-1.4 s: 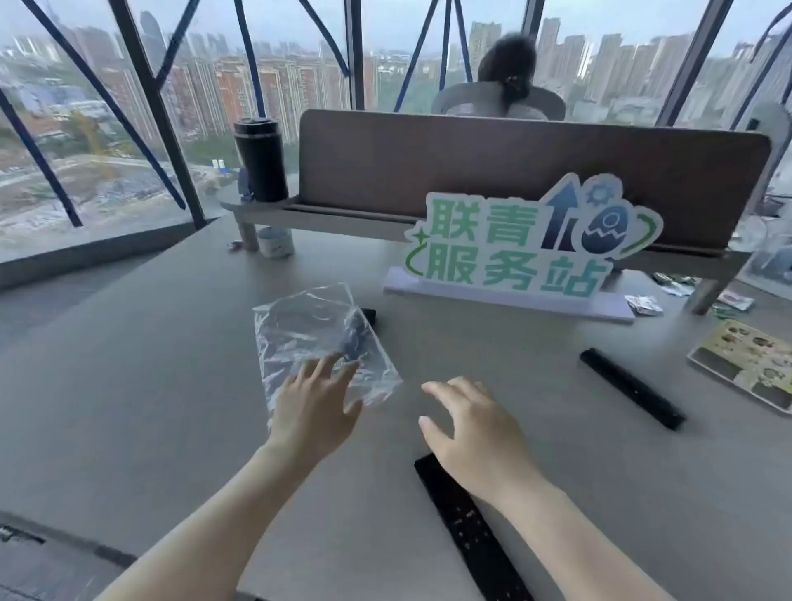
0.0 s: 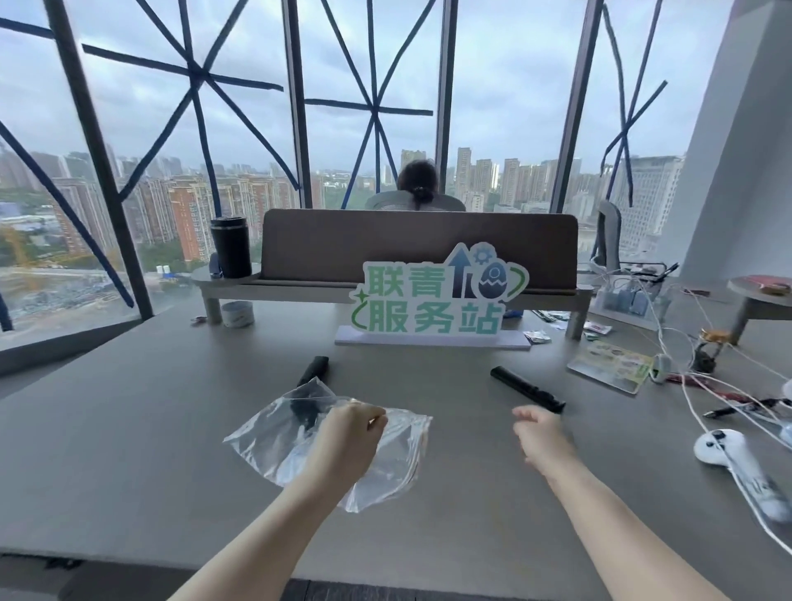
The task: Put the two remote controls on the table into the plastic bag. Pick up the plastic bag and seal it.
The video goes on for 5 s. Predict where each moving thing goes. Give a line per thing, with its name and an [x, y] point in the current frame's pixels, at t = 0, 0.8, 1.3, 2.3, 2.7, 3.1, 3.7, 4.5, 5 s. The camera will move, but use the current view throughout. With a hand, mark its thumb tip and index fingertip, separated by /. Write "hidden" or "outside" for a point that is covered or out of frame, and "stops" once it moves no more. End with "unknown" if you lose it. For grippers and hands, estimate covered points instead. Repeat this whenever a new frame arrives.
clear plastic zip bag: [324, 444] [338, 446] [324, 451] [211, 370] [211, 422] [213, 441] [200, 451] [271, 413] [387, 406]
slim black remote control: [527, 389] [521, 414] [381, 457] [249, 388] [227, 451] [242, 463] [231, 482] [256, 451] [349, 464]
black remote control: [311, 384] [311, 384] [311, 384] [311, 384] [313, 377] [314, 390] [300, 402] [278, 421] [413, 463]
left hand: [378, 416]/[373, 432] [393, 420]/[383, 444] [356, 419]/[354, 439] [183, 285]/[186, 303] [216, 346]/[216, 359] [228, 369]/[232, 380] [226, 389]/[233, 396] [211, 395]/[223, 393] [316, 308]/[316, 306]
right hand: [524, 430]/[511, 414] [536, 420]/[540, 428] [421, 454]/[406, 455] [310, 380]/[321, 385] [297, 395]/[315, 395] [332, 387]/[331, 403] [263, 430]/[269, 444] [349, 363]/[340, 374] [455, 291]/[447, 298]

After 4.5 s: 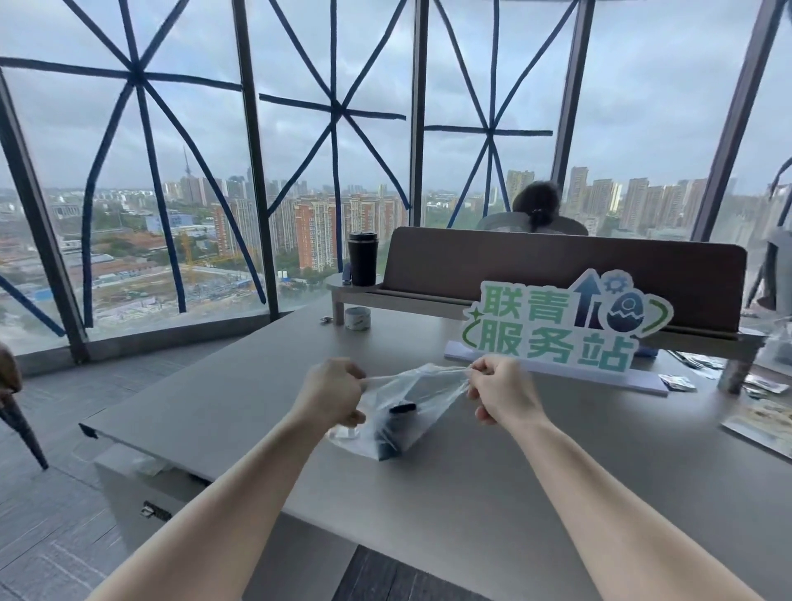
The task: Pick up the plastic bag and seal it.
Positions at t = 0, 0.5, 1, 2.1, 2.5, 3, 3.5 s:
clear plastic zip bag: [402, 409] [521, 422] [579, 427] [612, 424] [581, 422] [531, 414] [481, 394]
slim black remote control: [387, 440] [480, 470] [534, 472] [554, 467] [531, 456] [482, 445] [439, 426]
black remote control: [401, 419] [539, 488] [592, 495] [600, 501] [579, 490] [528, 475] [488, 462]
left hand: [357, 383]/[366, 384] [459, 319]/[460, 316] [506, 323]/[507, 324] [580, 310]/[575, 316] [531, 298]/[530, 308] [470, 296]/[476, 302] [415, 282]/[419, 287]
right hand: [478, 375]/[468, 384] [603, 317]/[594, 324] [685, 319]/[681, 338] [587, 316]/[593, 326] [606, 317]/[608, 330] [620, 337]/[622, 350] [555, 306]/[588, 330]

